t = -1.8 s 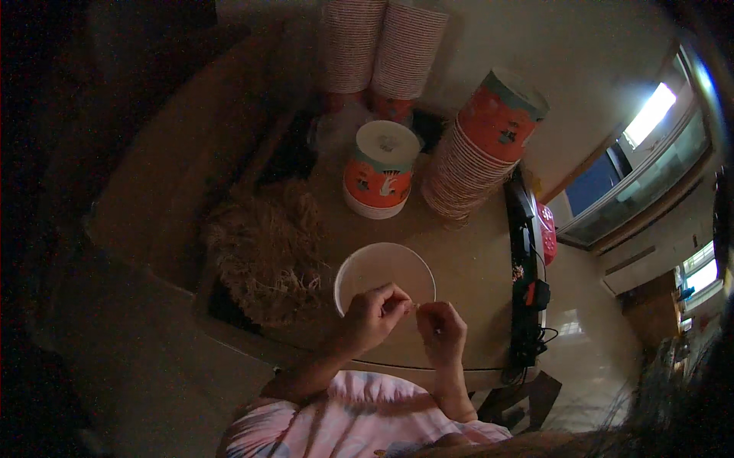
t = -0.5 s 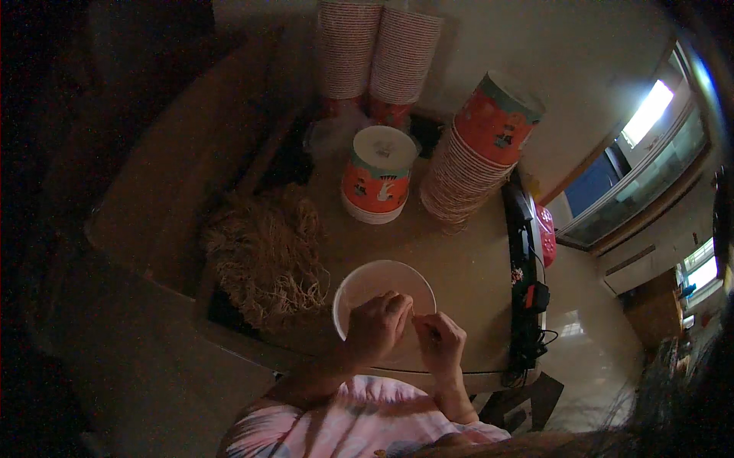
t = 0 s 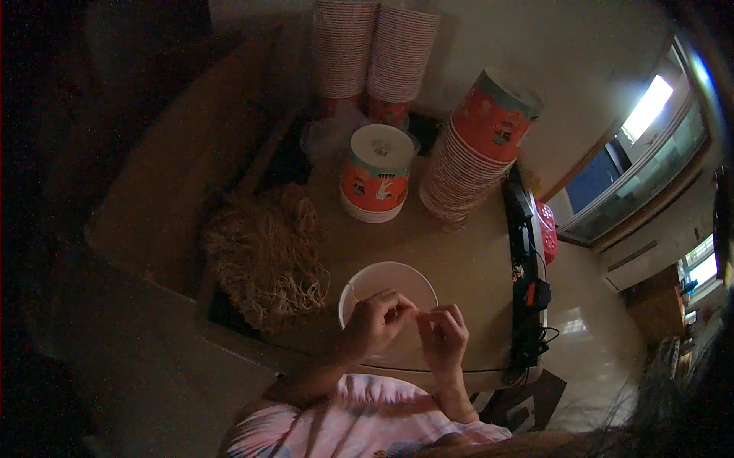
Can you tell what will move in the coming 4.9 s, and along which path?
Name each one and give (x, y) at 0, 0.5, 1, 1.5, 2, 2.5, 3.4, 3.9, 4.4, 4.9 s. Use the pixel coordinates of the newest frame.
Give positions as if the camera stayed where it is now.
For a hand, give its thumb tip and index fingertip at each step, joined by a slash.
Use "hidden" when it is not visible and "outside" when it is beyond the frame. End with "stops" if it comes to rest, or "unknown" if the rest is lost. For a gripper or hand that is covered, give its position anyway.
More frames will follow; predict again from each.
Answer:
orange printed paper bucket: (388, 293) (388, 294) (386, 294) (390, 302) (402, 319) (392, 293) (394, 303) (396, 308) (487, 243) (502, 104)
piece of twine: (417, 314) (417, 312) (418, 313) (426, 315) (421, 301) (427, 296) (372, 258) hidden hidden hidden
left hand: (410, 313)/(410, 310) (411, 316)/(412, 307) (412, 312)/(412, 306) (419, 322)/(415, 319) (393, 291)/(396, 291) (407, 301)/(410, 299) (361, 261)/(362, 254) (366, 272)/(364, 265) (383, 279)/(383, 269) (362, 299)/(361, 291)
right hand: (420, 318)/(426, 319) (421, 319)/(424, 319) (422, 319)/(426, 317) (435, 317)/(437, 317) (445, 327)/(450, 325) (429, 332)/(435, 314) (433, 273)/(429, 270) (435, 280)/(419, 279) (550, 249)/(550, 235) (551, 119)/(556, 82)

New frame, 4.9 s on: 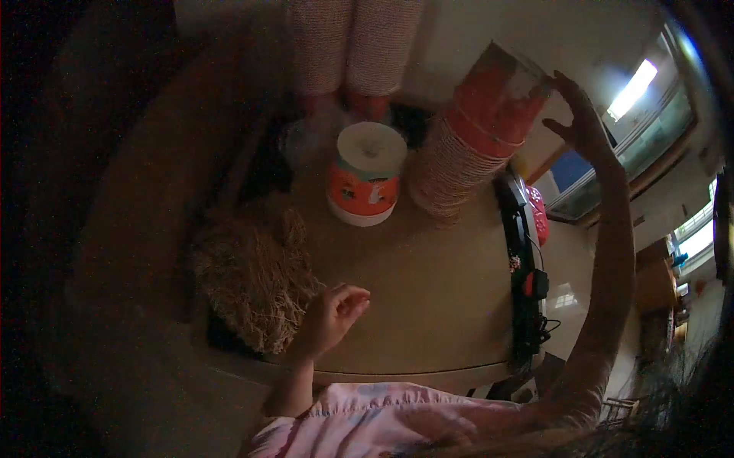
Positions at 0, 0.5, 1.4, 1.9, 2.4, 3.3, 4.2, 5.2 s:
orange printed paper bucket: (366, 173) (352, 177) (380, 175) (386, 167) (399, 205) (411, 297) stops
left hand: (366, 304)/(364, 296) (340, 223)/(327, 210) (337, 203)/(335, 201) (336, 196)/(327, 180) (343, 194)/(340, 186) (435, 434)/(444, 426) (419, 422)/(420, 417) (344, 316)/(345, 307)
right hand: (549, 116)/(555, 79) (463, 195)/(460, 185) (414, 202)/(416, 188) (423, 181)/(417, 173) (453, 190)/(443, 187) (482, 282)/(483, 262) (494, 289)/(501, 274) (457, 320)/(458, 317)

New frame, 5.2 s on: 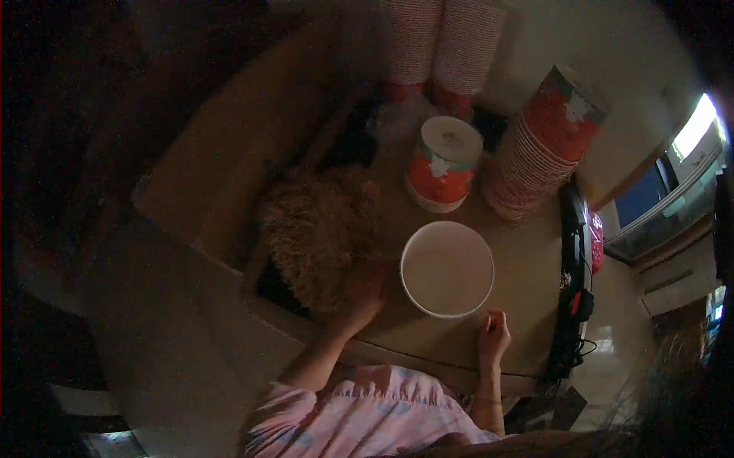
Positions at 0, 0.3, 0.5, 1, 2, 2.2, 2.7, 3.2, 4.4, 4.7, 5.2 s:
orange printed paper bucket: (447, 269) (447, 269) (447, 269) (447, 269) (447, 269) (451, 257) (450, 257) (450, 267) (492, 256) (502, 261) (492, 259)
piece of twine: hidden hidden hidden hidden (412, 335) (408, 333) (409, 316) (412, 316) (488, 288) (497, 292) (488, 296)
left hand: (382, 283)/(385, 274) (369, 300)/(372, 286) (373, 281)/(376, 265) (408, 383)/(413, 376) (414, 312)/(419, 305) (415, 296)/(427, 291) (443, 282)/(450, 271) (408, 284)/(417, 271) (492, 289)/(496, 278) (501, 293)/(504, 282) (487, 292)/(491, 282)
right hand: (490, 316)/(491, 313) (482, 319)/(483, 317) (477, 318)/(477, 316) (400, 354)/(396, 332) (439, 343)/(439, 343) (456, 328)/(460, 322) (465, 291)/(468, 286) (470, 301)/(467, 300) (463, 316)/(468, 316) (470, 320)/(479, 319) (489, 306)/(495, 306)

